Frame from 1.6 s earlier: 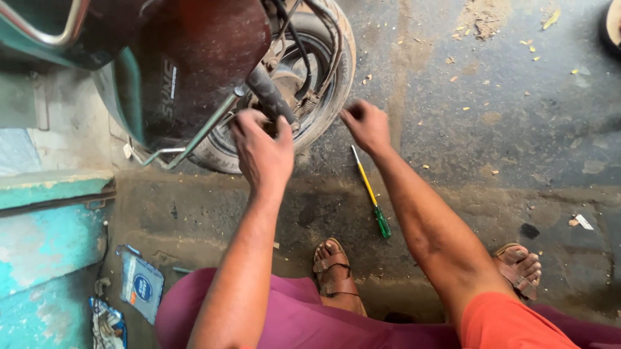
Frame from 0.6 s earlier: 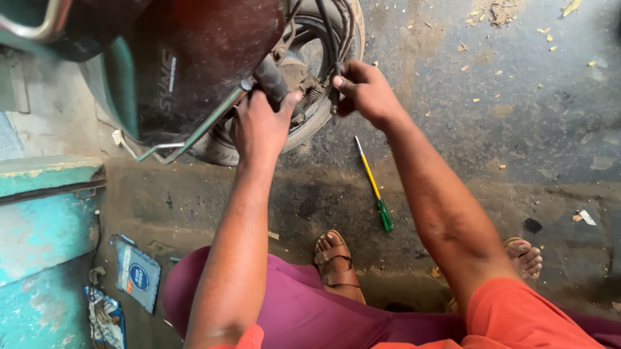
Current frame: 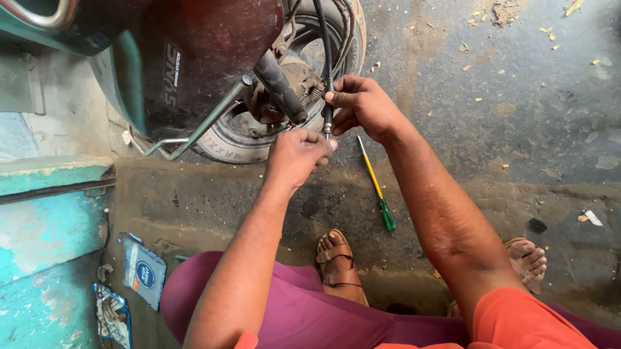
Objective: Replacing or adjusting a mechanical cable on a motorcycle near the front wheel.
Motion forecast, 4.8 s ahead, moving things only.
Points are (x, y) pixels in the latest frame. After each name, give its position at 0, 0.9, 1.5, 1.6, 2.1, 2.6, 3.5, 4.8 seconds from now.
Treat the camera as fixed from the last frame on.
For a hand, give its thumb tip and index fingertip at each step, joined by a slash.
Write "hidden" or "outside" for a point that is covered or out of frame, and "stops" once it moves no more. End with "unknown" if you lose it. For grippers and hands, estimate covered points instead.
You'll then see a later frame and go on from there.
left hand: (334, 142)/(328, 146) (329, 138)/(332, 143) (333, 140)/(327, 145) (336, 141)/(328, 146) (329, 140)/(337, 145) (337, 141)/(330, 144) (335, 142)/(313, 135) (327, 145)/(321, 125)

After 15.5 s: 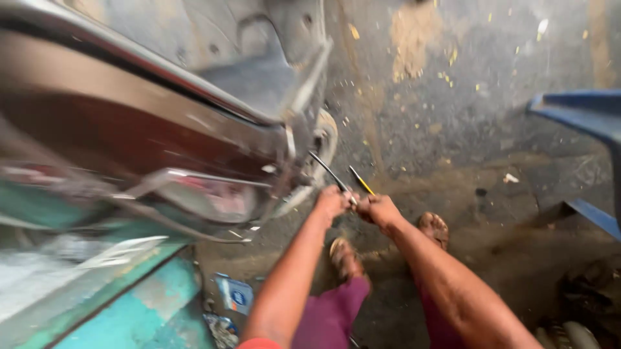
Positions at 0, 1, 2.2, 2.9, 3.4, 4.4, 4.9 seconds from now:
black cable with metal end: (328, 171) (324, 173) (321, 164) (321, 162) (313, 154) (314, 145) (316, 154)
left hand: (348, 194)/(350, 191) (351, 178)/(353, 174) (351, 177)/(352, 171) (351, 177)/(351, 171) (338, 174)/(333, 173) (239, 259)/(255, 244) unknown
right hand: (356, 206)/(361, 209) (361, 190)/(361, 194) (358, 186)/(365, 185) (357, 186)/(366, 186) (353, 180)/(342, 170) (340, 146)/(350, 141) (367, 151)/(364, 147)

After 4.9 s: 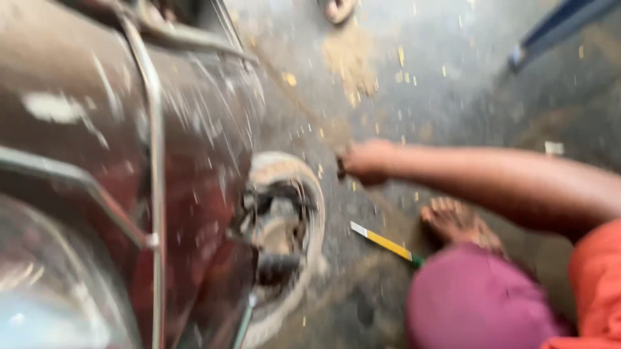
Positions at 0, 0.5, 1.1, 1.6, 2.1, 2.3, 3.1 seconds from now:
scooter front wheel: (277, 238) (272, 229) (278, 227) (281, 224) (278, 206) stops
right hand: (353, 171)/(347, 169) (320, 182)/(306, 165) (326, 189)/(300, 166) (337, 166)/(336, 164) (321, 206)/(308, 197) (318, 210)/(306, 203) (306, 213)/(304, 201)

